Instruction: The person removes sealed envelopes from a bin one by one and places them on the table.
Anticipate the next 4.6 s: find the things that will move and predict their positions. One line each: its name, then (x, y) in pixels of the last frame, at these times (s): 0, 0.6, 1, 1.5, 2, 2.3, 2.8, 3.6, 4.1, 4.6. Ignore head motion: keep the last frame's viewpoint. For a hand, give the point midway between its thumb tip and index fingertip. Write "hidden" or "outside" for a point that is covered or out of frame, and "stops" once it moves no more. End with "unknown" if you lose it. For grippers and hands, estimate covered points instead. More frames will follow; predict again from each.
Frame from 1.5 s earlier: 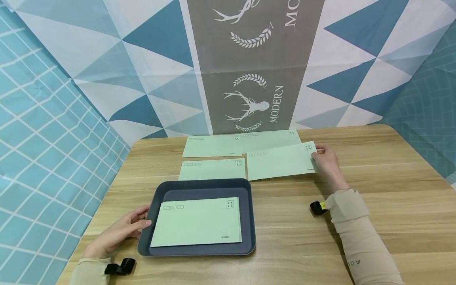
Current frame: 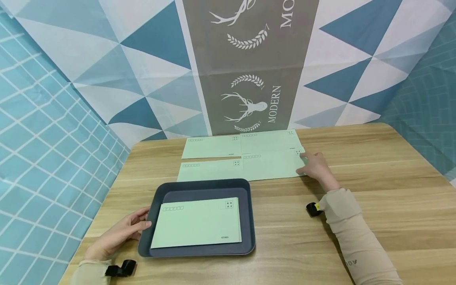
right hand: (297, 163) (297, 166) (297, 166) (299, 161) (290, 154) (266, 164) (235, 189) (230, 207) (231, 210) (232, 214)

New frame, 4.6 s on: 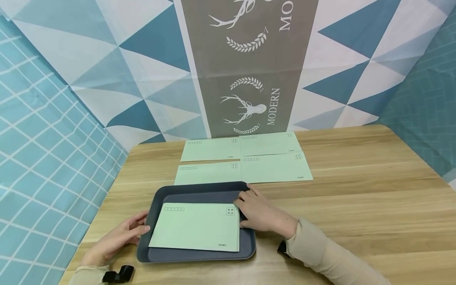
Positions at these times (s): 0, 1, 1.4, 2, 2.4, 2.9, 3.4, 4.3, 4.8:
light green envelope: (197, 226) (198, 226) (197, 222) (200, 213) (209, 207) (219, 201) (251, 185) (278, 190) (291, 193)
right hand: (232, 217) (235, 215) (231, 207) (232, 190) (242, 177) (255, 170) (287, 159) unknown

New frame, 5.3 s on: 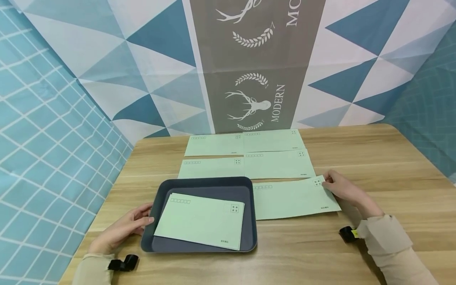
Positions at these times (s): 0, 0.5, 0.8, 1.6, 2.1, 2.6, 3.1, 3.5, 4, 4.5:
right hand: (322, 184) (323, 183) (322, 182) (322, 181) (322, 182) (322, 175) (284, 182) (241, 193) (215, 208) (216, 213)

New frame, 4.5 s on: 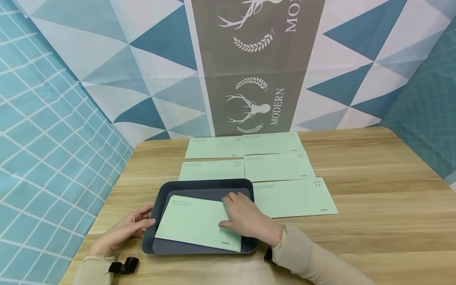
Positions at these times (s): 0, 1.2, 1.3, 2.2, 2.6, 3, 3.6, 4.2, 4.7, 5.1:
light green envelope: (202, 223) (202, 223) (202, 223) (201, 217) (199, 210) (206, 201) (215, 194) (225, 200) (241, 206) (252, 210)
right hand: (217, 214) (225, 218) (225, 217) (223, 206) (220, 200) (221, 187) (234, 173) (251, 172) (265, 177) (274, 183)

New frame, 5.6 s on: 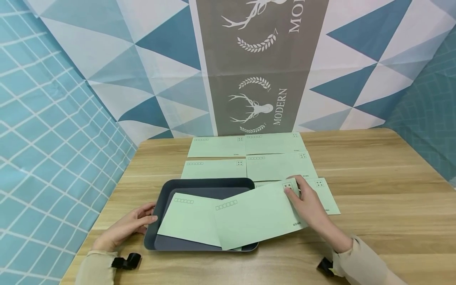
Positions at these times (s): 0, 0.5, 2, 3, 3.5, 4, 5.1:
light green envelope: (259, 215) (269, 214) (315, 222) (306, 241) (306, 242) (305, 242) (283, 255)
right hand: (283, 186) (295, 189) (344, 200) (335, 220) (334, 223) (331, 226) (238, 207)

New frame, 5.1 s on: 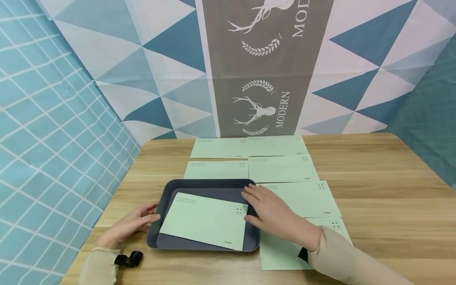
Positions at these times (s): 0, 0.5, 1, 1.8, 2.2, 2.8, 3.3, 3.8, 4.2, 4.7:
light green envelope: (205, 221) (205, 221) (205, 220) (205, 218) (205, 213) (202, 211) (198, 211) (210, 203) (224, 199) (239, 184)
right hand: (240, 207) (232, 215) (234, 215) (235, 213) (236, 208) (234, 215) (231, 212) (238, 192) (251, 178) (270, 164)

